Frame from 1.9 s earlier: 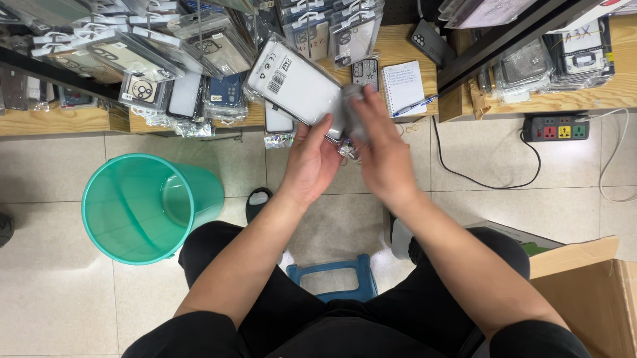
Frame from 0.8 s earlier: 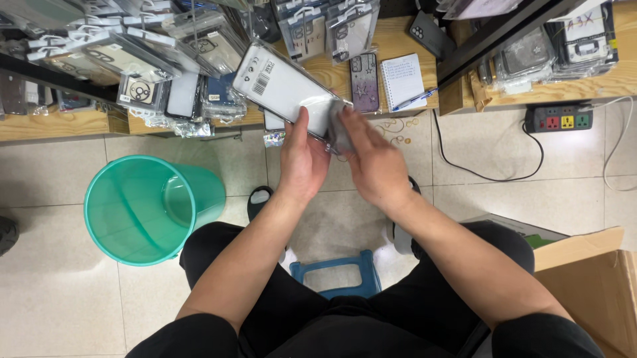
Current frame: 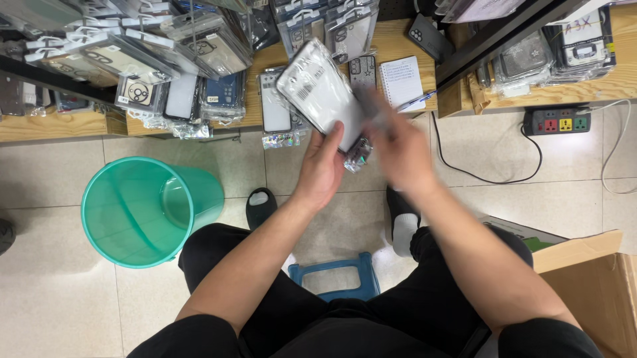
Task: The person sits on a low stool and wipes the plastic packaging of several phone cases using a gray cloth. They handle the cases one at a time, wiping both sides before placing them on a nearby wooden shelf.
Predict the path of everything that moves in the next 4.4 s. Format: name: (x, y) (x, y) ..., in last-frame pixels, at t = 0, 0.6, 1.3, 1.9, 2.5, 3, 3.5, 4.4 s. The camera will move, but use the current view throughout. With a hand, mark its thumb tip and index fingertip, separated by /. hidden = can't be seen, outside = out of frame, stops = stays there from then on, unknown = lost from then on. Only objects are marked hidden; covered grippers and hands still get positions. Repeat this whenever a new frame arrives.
gray cloth: (371, 109) (347, 163) (357, 122) (368, 140) (326, 156) (395, 91) (328, 171) (338, 171)
packaged clear phone case with black rim: (322, 96) (320, 95) (325, 113) (321, 104) (327, 112) (355, 126) (345, 122) (348, 119)
left hand: (338, 129)/(342, 113) (315, 119)/(330, 113) (335, 122)/(339, 112) (304, 97)/(324, 96) (287, 121)/(330, 117) (308, 115)/(355, 108) (280, 108)/(334, 112) (296, 108)/(341, 108)
right hand: (373, 136)/(369, 117) (361, 167)/(347, 153) (354, 142)/(358, 106) (375, 145)/(375, 121) (328, 180)/(322, 140) (389, 111)/(402, 74) (331, 194)/(321, 159) (348, 195)/(329, 164)

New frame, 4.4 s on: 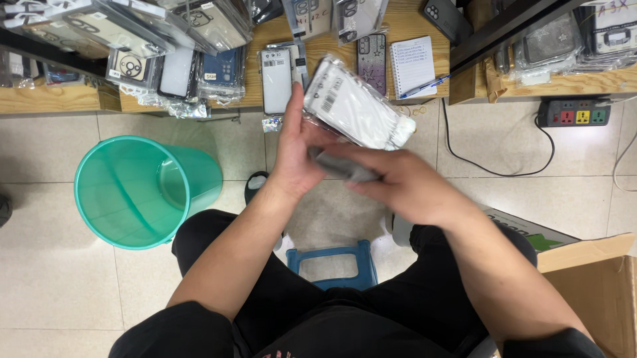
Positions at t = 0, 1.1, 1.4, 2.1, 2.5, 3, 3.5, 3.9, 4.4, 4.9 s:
gray cloth: (341, 165) (405, 100) (335, 132) (377, 102) (347, 176) (356, 187) (357, 209) stops
packaged clear phone case with black rim: (354, 106) (287, 83) (349, 108) (346, 159) (277, 113) (333, 123) (384, 90) (384, 76) (378, 69) (375, 61)
left hand: (299, 92)/(347, 93) (276, 86)/(279, 77) (352, 139)/(353, 119) (335, 112)/(341, 101) (244, 76)/(256, 82) (319, 122)/(309, 116) (369, 123)/(372, 112) (369, 107)/(356, 98) (368, 96)/(355, 86) (298, 88)/(272, 78)
right hand: (351, 191)/(332, 157) (413, 120)/(413, 80) (360, 143)/(328, 126) (391, 117)/(380, 84) (365, 192)/(332, 162) (363, 195)/(356, 190) (370, 213)/(373, 217) (370, 217)/(373, 222) (368, 217)/(367, 222) (373, 218)/(364, 216)

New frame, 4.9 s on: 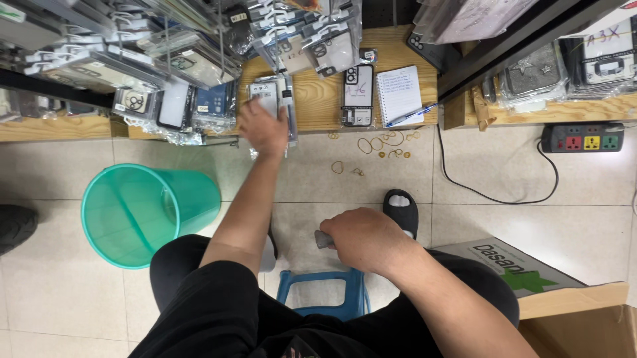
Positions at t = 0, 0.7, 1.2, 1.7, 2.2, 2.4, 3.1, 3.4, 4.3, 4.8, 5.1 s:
gray cloth: (324, 239) (327, 223) (359, 143) (344, 144) (335, 140) (346, 127) (350, 110) (335, 112) (316, 126) (265, 189) (339, 134)
packaged clear phone case with black rim: (264, 104) (271, 122) (278, 151) (301, 145) (288, 133) (296, 136) (252, 120) (252, 115) (259, 119) (244, 119) (280, 127)
left hand: (285, 112)/(259, 104) (268, 131)/(260, 122) (269, 150)/(266, 150) (265, 147)/(260, 105) (277, 126)/(255, 102) (280, 132)/(273, 106) (274, 136)/(268, 115) (279, 137)/(278, 116) (285, 136)/(297, 124) (230, 124)/(285, 114) (270, 129)/(288, 119)
right hand: (339, 246)/(333, 242) (336, 235)/(336, 232) (360, 146)/(366, 134) (327, 151)/(321, 142) (335, 135)/(334, 135) (339, 130)/(337, 128) (350, 122)/(371, 102) (325, 131)/(348, 86) (307, 143)/(317, 102) (258, 216)/(254, 176) (369, 129)/(354, 122)

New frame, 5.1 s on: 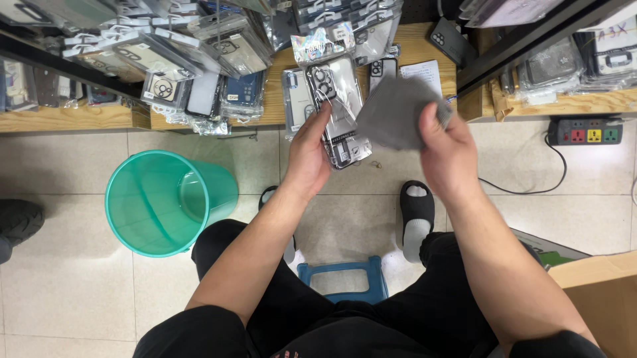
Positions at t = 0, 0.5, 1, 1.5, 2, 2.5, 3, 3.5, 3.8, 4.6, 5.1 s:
gray cloth: (398, 114) (364, 120) (337, 218) (409, 98) (339, 195) (392, 105) (320, 192) (380, 150) (406, 115) (337, 150) (405, 120)
packaged clear phone case with black rim: (337, 109) (347, 134) (290, 97) (357, 148) (304, 111) (363, 148) (310, 125) (308, 127) (337, 132) (310, 110) (336, 117)
left hand: (324, 113)/(336, 105) (344, 120)/(350, 106) (273, 88)/(277, 81) (337, 122)/(374, 132) (272, 87)/(312, 83) (357, 129)/(379, 112) (292, 110)/(326, 118) (281, 88)/(316, 90) (303, 107)/(341, 113) (318, 112)/(337, 114) (326, 127)/(339, 115)
right hand: (432, 107)/(412, 103) (359, 147)/(357, 102) (336, 216)/(320, 200) (393, 116)/(415, 72) (339, 215)/(322, 188) (388, 121)/(389, 89) (312, 222)/(303, 187) (407, 132)/(388, 124) (420, 108)/(417, 88) (321, 175)/(320, 137) (392, 135)/(414, 86)

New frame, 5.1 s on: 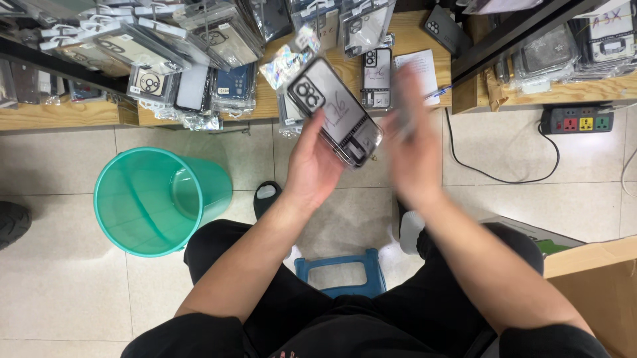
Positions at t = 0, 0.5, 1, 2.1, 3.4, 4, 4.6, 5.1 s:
gray cloth: (403, 111) (383, 91) (330, 154) (347, 135) (342, 140) (397, 95) (370, 110) (389, 112)
packaged clear phone case with black rim: (331, 109) (356, 124) (347, 102) (356, 112) (352, 160) (373, 164) (363, 163) (370, 168)
left hand: (321, 119)/(334, 107) (341, 130)/(361, 117) (295, 114)/(336, 101) (373, 161)/(375, 117) (364, 158)/(360, 140) (371, 159)/(372, 154) (375, 165)/(382, 163) (364, 163)/(361, 163)
right hand: (390, 126)/(412, 76) (376, 102)/(390, 61) (316, 186)/(311, 141) (334, 160)/(332, 116) (330, 166)/(326, 125) (408, 91)/(395, 85) (371, 122)/(374, 85) (390, 135)/(404, 76)

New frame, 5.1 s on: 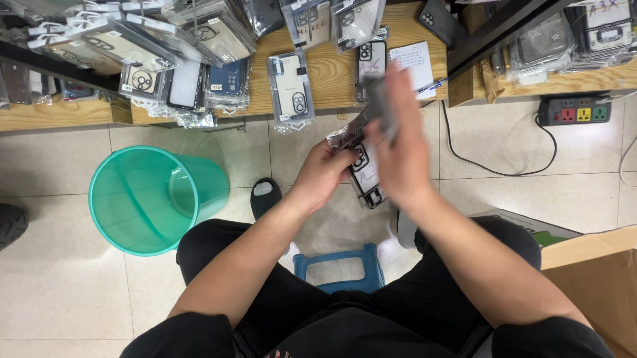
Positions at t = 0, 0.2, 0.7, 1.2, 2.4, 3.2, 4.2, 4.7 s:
gray cloth: (381, 107) (338, 144) (402, 94) (399, 102) (336, 211) (352, 143) (331, 126) (385, 98)
packaged clear phone case with black rim: (364, 164) (367, 167) (376, 176) (333, 169) (294, 131) (336, 170) (348, 151) (356, 155)
left hand: (358, 160)/(355, 160) (358, 159)/(371, 146) (358, 142)/(369, 141) (326, 109)/(331, 111) (276, 83)/(287, 92) (338, 114)/(329, 126) (316, 115)/(349, 107) (352, 129)/(344, 108)
right hand: (383, 131)/(396, 71) (331, 162)/(331, 119) (414, 83)/(398, 81) (426, 85)/(415, 74) (347, 240)/(323, 215) (344, 151)/(348, 127) (332, 154)/(333, 115) (397, 100)/(388, 93)

